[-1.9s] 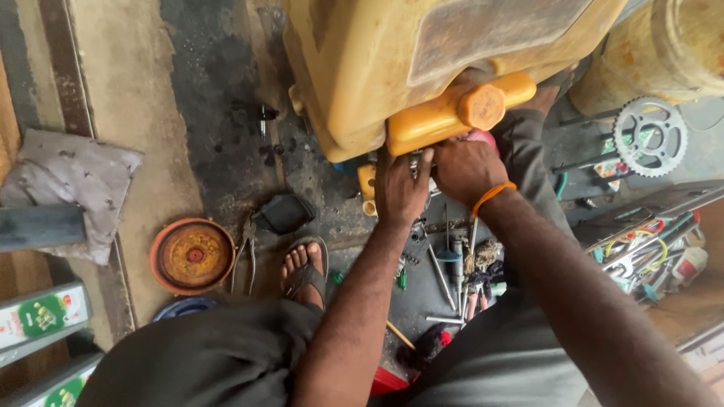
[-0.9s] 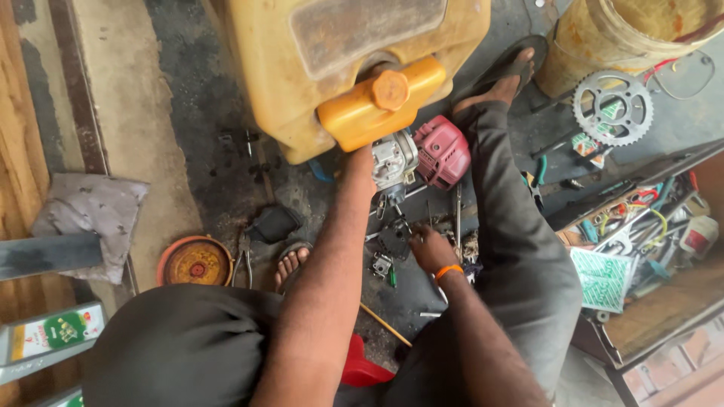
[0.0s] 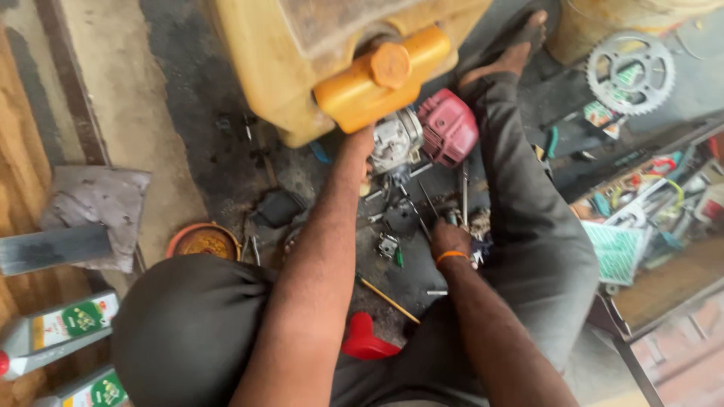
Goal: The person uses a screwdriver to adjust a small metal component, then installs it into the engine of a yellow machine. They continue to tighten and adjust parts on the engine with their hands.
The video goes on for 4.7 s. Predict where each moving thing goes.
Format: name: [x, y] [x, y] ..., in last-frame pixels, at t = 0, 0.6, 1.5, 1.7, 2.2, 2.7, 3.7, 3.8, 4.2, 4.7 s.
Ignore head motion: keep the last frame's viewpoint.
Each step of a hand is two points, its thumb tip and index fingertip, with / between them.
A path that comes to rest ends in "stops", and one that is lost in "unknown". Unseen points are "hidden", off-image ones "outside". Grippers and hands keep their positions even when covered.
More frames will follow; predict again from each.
left hand: [381, 95]/[361, 94] [332, 133]/[340, 148] [315, 169]/[323, 181] [346, 174]/[359, 188] [386, 193]/[377, 208] [371, 198]/[364, 211] [348, 186]/[351, 198] [325, 180]/[336, 194] [265, 157]/[269, 171] [232, 115]/[243, 138]
right hand: [435, 231]/[440, 224] [438, 218]/[438, 206] [404, 198]/[417, 188] [396, 200]/[416, 165] [403, 209]/[415, 191] [391, 248]/[388, 219] [396, 257]/[401, 229] [393, 257]/[399, 229] [424, 238]/[429, 223] [422, 235]/[429, 230]

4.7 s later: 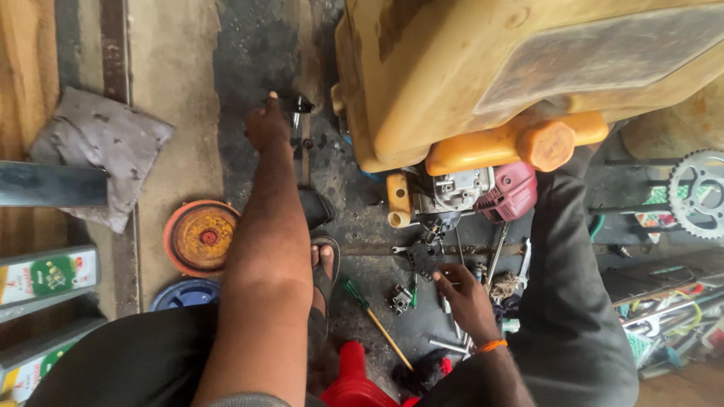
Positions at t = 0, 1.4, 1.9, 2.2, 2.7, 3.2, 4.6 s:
black intake manifold with two metal studs: [299, 109] [410, 237] [430, 238] [414, 195] [407, 170] [424, 176] [425, 181]
left hand: [273, 86]/[276, 113] [371, 197]/[394, 221] [429, 208]/[425, 209] [396, 189]/[402, 195] [411, 154]/[412, 155] [438, 167]/[430, 157] [413, 170]/[410, 160]
right hand: [436, 276]/[440, 270] [421, 247]/[418, 240] [427, 247]/[433, 229] [422, 256]/[430, 232] [437, 256]/[439, 247] [446, 261]/[448, 253] [521, 188]/[529, 160]

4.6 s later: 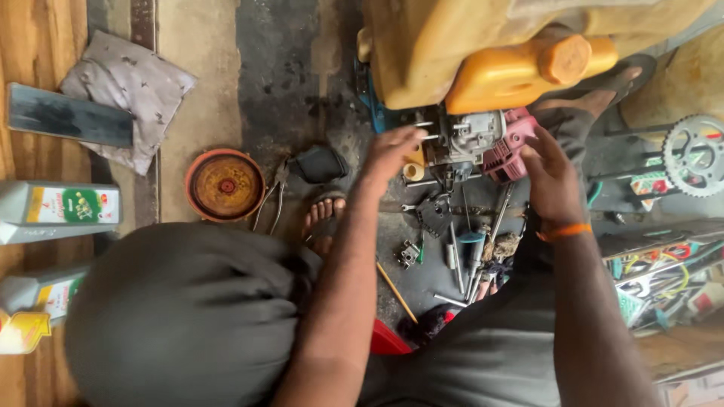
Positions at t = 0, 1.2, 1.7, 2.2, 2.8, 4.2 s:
left hand: [424, 133]/[420, 127] [382, 164]/[384, 159] [397, 175]/[394, 170] [377, 187]/[382, 178] [390, 188]/[380, 177] [373, 160]/[377, 157]
right hand: [526, 150]/[534, 125] [500, 231]/[505, 218] [403, 207]/[415, 182] [430, 210]/[425, 198] [400, 216]/[403, 209] [400, 204]/[406, 199]

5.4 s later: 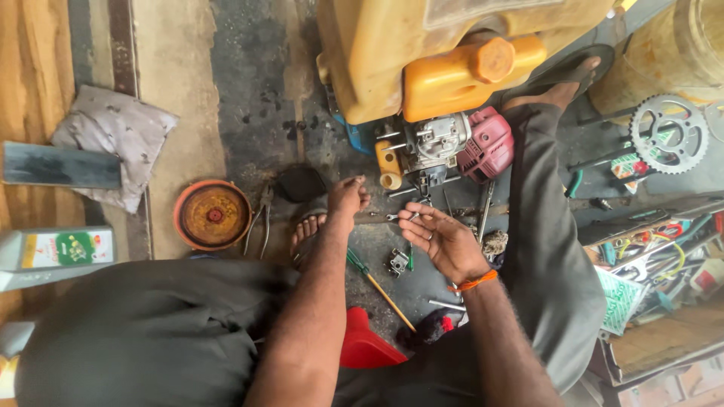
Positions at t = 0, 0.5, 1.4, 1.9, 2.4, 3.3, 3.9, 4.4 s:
left hand: [364, 172]/[369, 175] [374, 119]/[371, 121] [406, 128]/[404, 123] [409, 126]/[401, 128] stops
right hand: [428, 217]/[409, 205] [460, 243]/[440, 242] [445, 231]/[430, 233] [443, 231]/[428, 233] stops

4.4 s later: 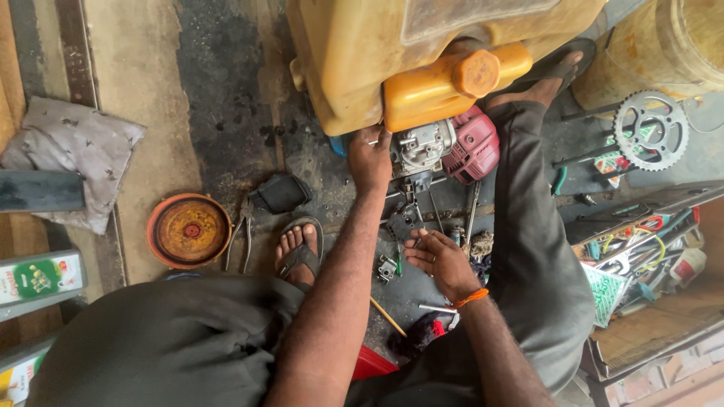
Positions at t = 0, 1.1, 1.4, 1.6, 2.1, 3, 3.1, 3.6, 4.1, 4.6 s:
left hand: [390, 127]/[383, 128] [390, 129]/[383, 129] [393, 129]/[382, 123] [391, 131]/[385, 131] [392, 131]/[385, 129] [391, 128]/[385, 127] [391, 130]/[386, 129] [395, 132]/[394, 131] [350, 134]/[347, 137] [348, 161]/[348, 165]
right hand: [425, 232]/[412, 235] [423, 232]/[411, 235] [424, 232]/[411, 235] [424, 231]/[411, 235] [423, 232]/[411, 235] [424, 231]/[412, 234] [423, 232]/[411, 234] [424, 233]/[412, 235] [379, 225]/[380, 220] [367, 220]/[366, 220]

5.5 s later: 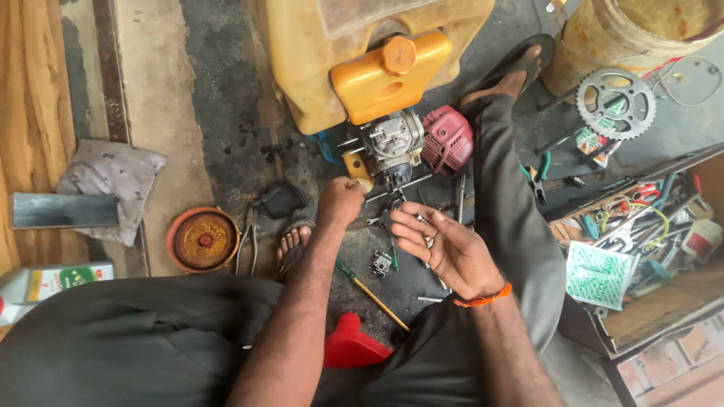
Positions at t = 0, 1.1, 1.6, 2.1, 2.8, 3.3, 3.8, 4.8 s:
small metal screw: [421, 218] hidden [367, 170] [386, 168] hidden hidden hidden hidden
left hand: [361, 184]/[359, 190] [425, 200]/[424, 194] [364, 170]/[366, 166] [384, 162]/[385, 166] [389, 162]/[390, 171] [386, 164]/[388, 168] stops
right hand: [436, 214]/[406, 206] [476, 194]/[419, 199] [423, 229]/[413, 221] [429, 231]/[422, 223] [430, 234]/[424, 227] [427, 232]/[420, 226] stops

